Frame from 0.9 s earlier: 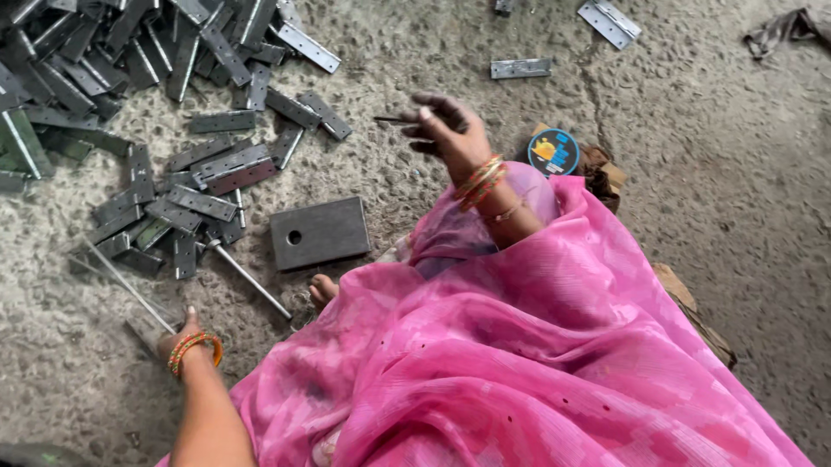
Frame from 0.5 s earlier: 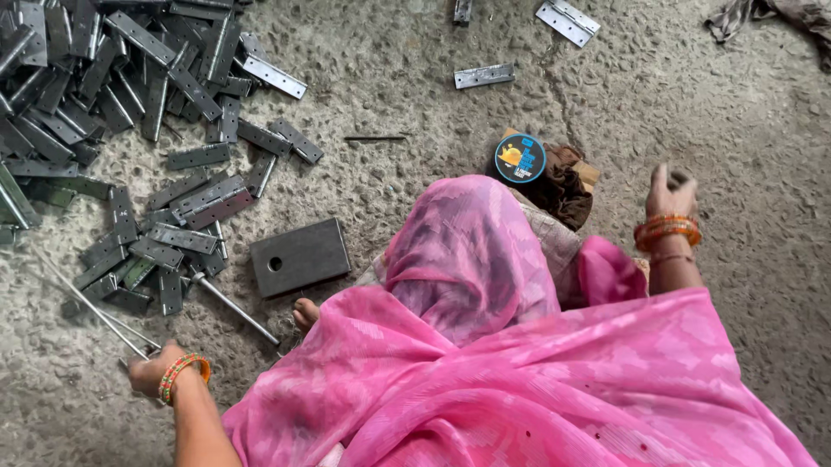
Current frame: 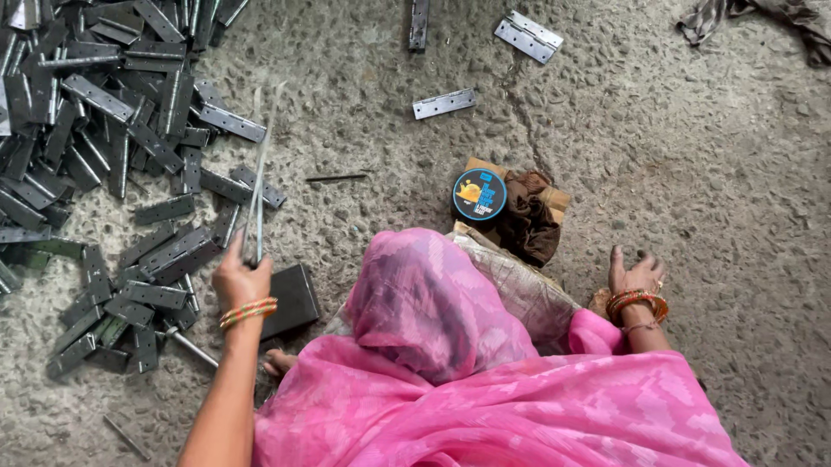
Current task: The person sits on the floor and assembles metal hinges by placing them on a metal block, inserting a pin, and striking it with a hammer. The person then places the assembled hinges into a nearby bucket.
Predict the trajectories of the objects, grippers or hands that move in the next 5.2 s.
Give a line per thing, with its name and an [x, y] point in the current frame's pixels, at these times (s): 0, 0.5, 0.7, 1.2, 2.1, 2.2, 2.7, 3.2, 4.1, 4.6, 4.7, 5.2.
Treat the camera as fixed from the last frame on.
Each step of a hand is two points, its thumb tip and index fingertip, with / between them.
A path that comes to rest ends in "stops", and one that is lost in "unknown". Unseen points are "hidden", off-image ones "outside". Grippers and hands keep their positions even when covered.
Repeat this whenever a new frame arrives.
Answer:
long bent wire hook: [258, 182] [493, 54] [519, 46] [406, 109] [361, 56] [356, 68] [346, 92] stops
open silver hinge: [527, 36] [527, 36] [527, 36] [460, 69] [386, 94] stops
dark folded hinge: [418, 23] [418, 23] [418, 23] [418, 23] [418, 23] [418, 23] [420, 22] [437, 74] [401, 106] [376, 148] [366, 153] [361, 159]
left hand: [264, 257]/[240, 232] [442, 122]/[455, 83] [467, 86]/[484, 71] [330, 156]/[361, 132] [355, 128]/[345, 93] [350, 142]/[338, 112] [430, 58]/[401, 29] [433, 99]/[431, 102] [416, 154]/[408, 112] [391, 149]/[397, 149] [383, 151]/[388, 150] [406, 164]/[394, 158]
right hand: [615, 244]/[652, 251] [610, 285]/[637, 284] [611, 290]/[637, 291] [614, 290]/[641, 289] [618, 292]/[642, 292] [618, 293]/[640, 294] [625, 317]/[641, 317] [626, 312]/[642, 312] [623, 250]/[642, 261] [629, 275]/[646, 281] stops

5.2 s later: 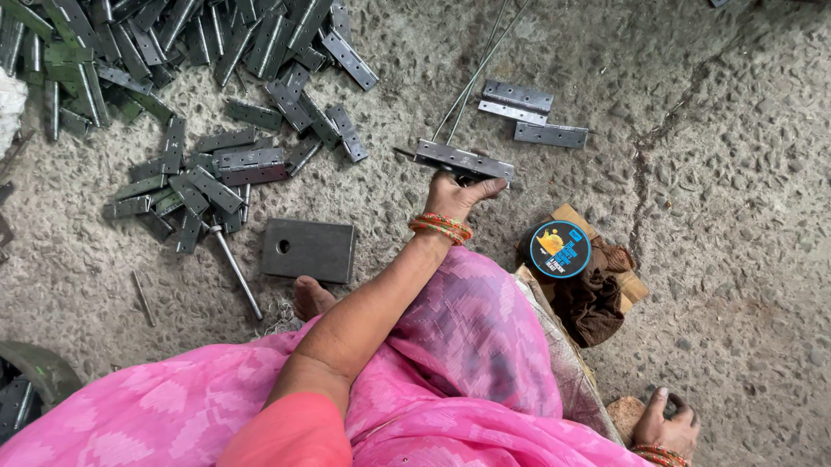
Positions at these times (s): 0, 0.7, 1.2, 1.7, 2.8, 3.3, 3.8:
long bent wire hook: [475, 78] [475, 78] [475, 78] [475, 78] [474, 70] [538, 41] [594, 40]
dark folded hinge: [464, 161] [472, 168] [431, 141] [490, 177] [391, 83] stops
left hand: [502, 182]/[492, 168] [509, 192]/[485, 182] [460, 165]/[443, 158] [496, 190]/[486, 156] [443, 145]/[438, 117] [510, 91]/[506, 66] [575, 48]/[592, 18]
right hand: [663, 387]/[675, 399] [664, 389]/[676, 401] [661, 396]/[672, 405] [667, 391]/[677, 404] [647, 410]/[659, 412] [629, 415]/[643, 418] [633, 414]/[647, 418]

